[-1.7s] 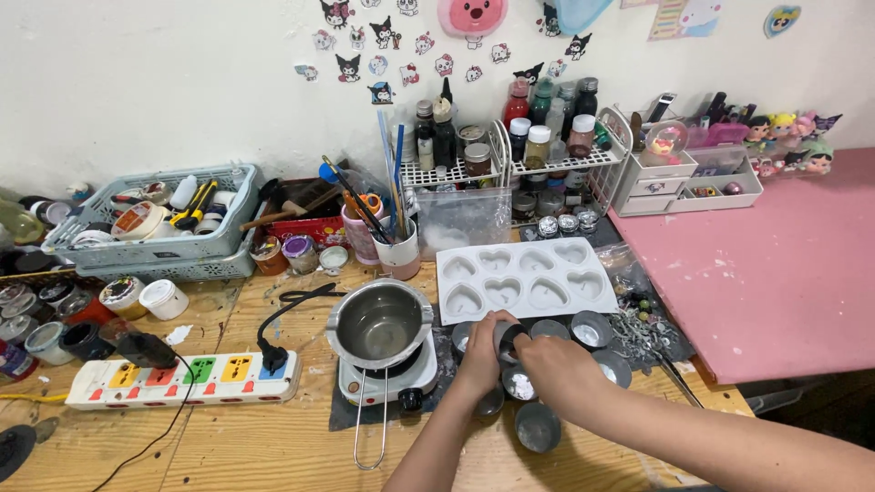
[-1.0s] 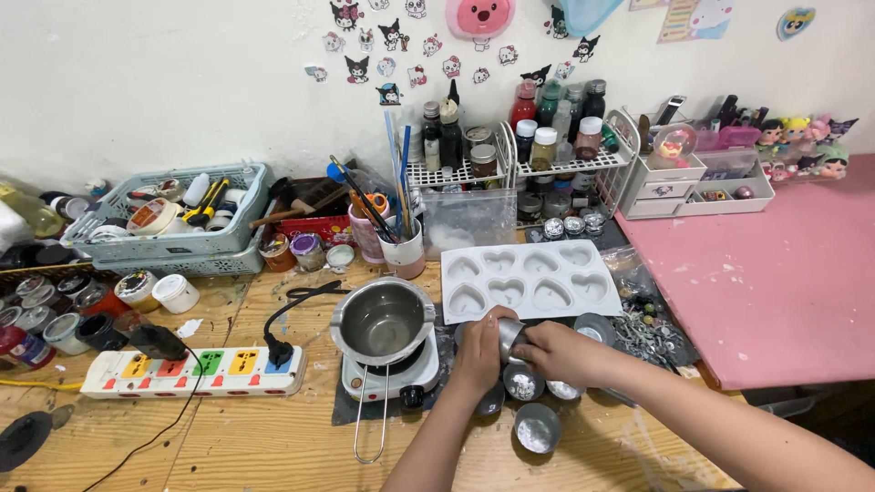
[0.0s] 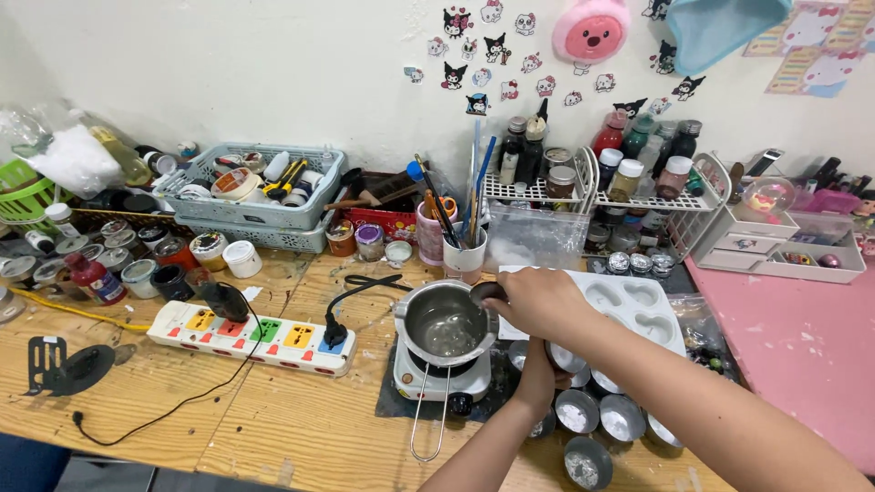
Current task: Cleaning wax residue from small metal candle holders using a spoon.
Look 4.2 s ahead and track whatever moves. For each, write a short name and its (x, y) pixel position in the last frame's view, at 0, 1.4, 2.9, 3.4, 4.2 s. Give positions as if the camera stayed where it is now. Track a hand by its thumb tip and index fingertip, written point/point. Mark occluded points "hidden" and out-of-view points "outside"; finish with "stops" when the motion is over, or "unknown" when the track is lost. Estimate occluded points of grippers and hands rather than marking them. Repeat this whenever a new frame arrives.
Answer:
metal spoon: (492, 295) (590, 360) (574, 361) (576, 363) (569, 374)
left hand: (538, 327)/(565, 346) (547, 328)/(583, 344) (539, 337)/(569, 345) (552, 337)/(575, 360) (551, 341)/(577, 360)
right hand: (486, 309)/(511, 293) (609, 372)/(612, 356) (605, 384)/(601, 374) (606, 390)/(599, 378) (599, 401)/(596, 393)

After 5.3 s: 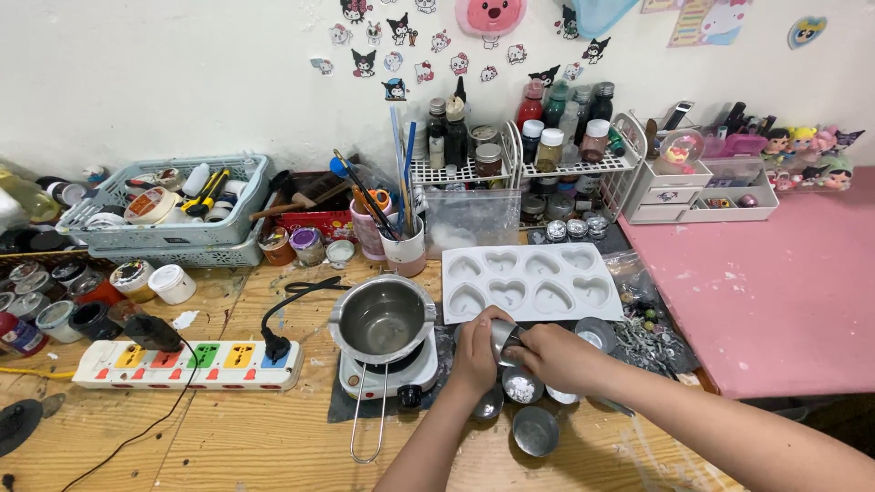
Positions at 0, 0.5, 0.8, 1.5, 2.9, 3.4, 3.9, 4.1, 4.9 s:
small metal candle holder: (503, 340) (492, 327) (502, 335) (493, 327) (498, 332) (494, 332) (498, 336) (497, 335) (492, 322)
metal spoon: (511, 344) (491, 302) (437, 285) (469, 284) (507, 330) (501, 326) (506, 330) (507, 331) (499, 321)
left hand: (483, 314)/(509, 326) (463, 309)/(491, 317) (477, 310)/(497, 304) (464, 306)/(500, 309) (471, 308)/(500, 315) (473, 306)/(496, 317) (478, 309)/(501, 324) (478, 312)/(500, 324) (462, 304)/(489, 310)
right hand: (513, 354)/(528, 360) (492, 305)/(506, 333) (431, 289)/(454, 294) (477, 292)/(484, 290) (542, 346)/(538, 338) (531, 344)/(528, 339) (536, 351)/(532, 344) (537, 350)/(531, 344) (500, 327)/(518, 348)

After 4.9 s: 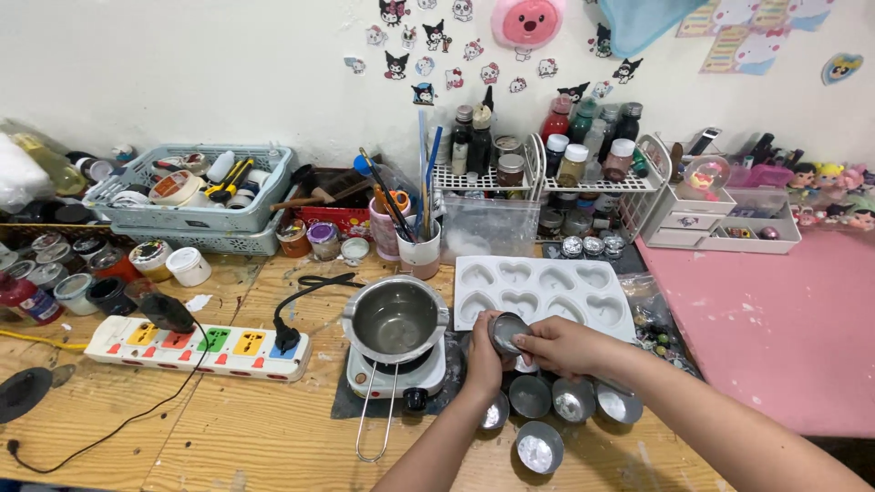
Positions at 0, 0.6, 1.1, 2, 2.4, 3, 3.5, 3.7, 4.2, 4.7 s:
small metal candle holder: (507, 335) (513, 356) (506, 334) (506, 327) (506, 327) (506, 341) (514, 341) (514, 339) (509, 335) (515, 348)
metal spoon: (515, 335) (433, 296) (467, 291) (522, 396) (520, 397) (511, 327) (455, 290) (524, 293) (530, 326) (527, 335)
left hand: (478, 314)/(505, 323) (495, 320)/(512, 335) (481, 314)/(507, 326) (480, 313)/(505, 321) (481, 313)/(507, 325) (485, 322)/(508, 325) (487, 315)/(514, 321) (488, 314)/(521, 320) (481, 317)/(515, 318) (492, 327)/(515, 336)
right hand: (517, 341)/(533, 363) (423, 310)/(460, 299) (473, 302)/(486, 297) (545, 399)/(531, 388) (540, 403)/(527, 388) (520, 339)/(503, 315) (466, 303)/(458, 279) (539, 308)/(527, 297) (558, 343)/(566, 340) (555, 351)/(555, 346)

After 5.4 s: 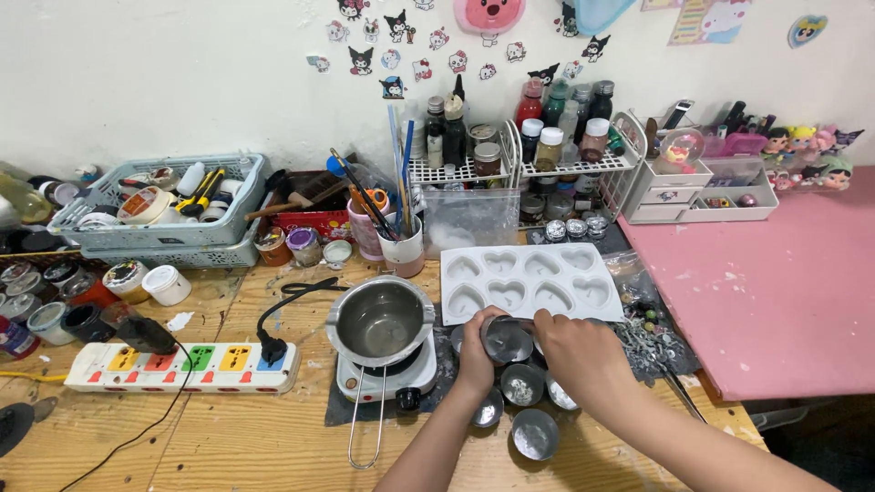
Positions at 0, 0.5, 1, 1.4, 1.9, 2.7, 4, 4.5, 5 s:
small metal candle holder: (503, 339) (502, 341) (512, 345) (509, 339) (509, 341) (507, 337) (516, 351) stops
metal spoon: (520, 321) (510, 326) (523, 327) (532, 328) (522, 346) (518, 338) (518, 346) (518, 357) (527, 356)
left hand: (477, 313)/(507, 326) (476, 318)/(500, 329) (492, 318)/(518, 329) (486, 312)/(514, 325) (491, 313)/(521, 332) (482, 315)/(512, 319) (500, 325)/(521, 338) (504, 324)/(523, 341) (511, 333)/(524, 347)
right hand: (549, 337)/(555, 335) (539, 338)/(538, 334) (549, 344)/(553, 340) (563, 344)/(572, 343) (566, 363)/(550, 340) (555, 359)/(552, 350) (550, 377)/(544, 367) (547, 379)/(544, 374) (556, 392)/(548, 386)

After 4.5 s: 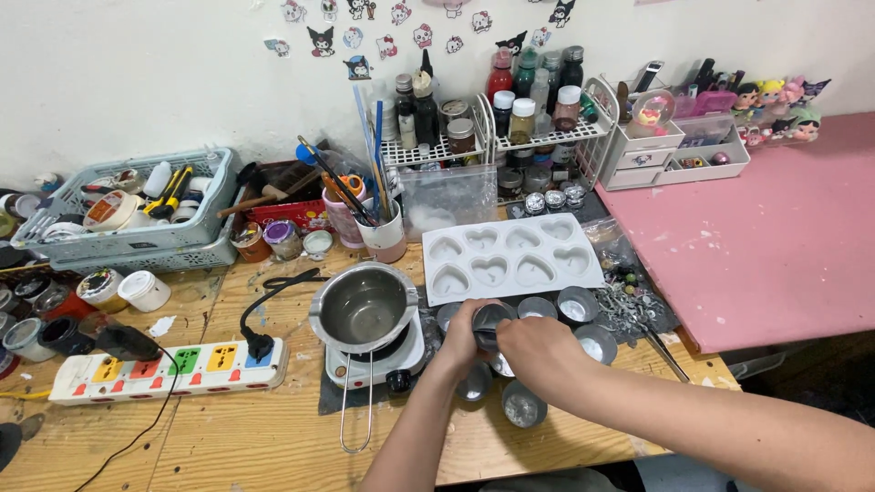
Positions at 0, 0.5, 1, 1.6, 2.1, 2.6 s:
small metal candle holder: (492, 325) (494, 328) (480, 311) (487, 318) (472, 315) (473, 311)
metal spoon: (491, 329) (499, 328) (489, 319) (384, 280) (460, 268) (481, 299)
left hand: (477, 299)/(497, 314) (481, 307)/(496, 320) (455, 293)/(475, 302) (454, 291)/(479, 308) (446, 296)/(476, 292) (446, 299)/(474, 292)
right hand: (520, 348)/(517, 344) (530, 360)/(522, 355) (491, 327)/(507, 349) (378, 298)/(400, 277) (474, 276)/(472, 267) (525, 309)/(516, 292)

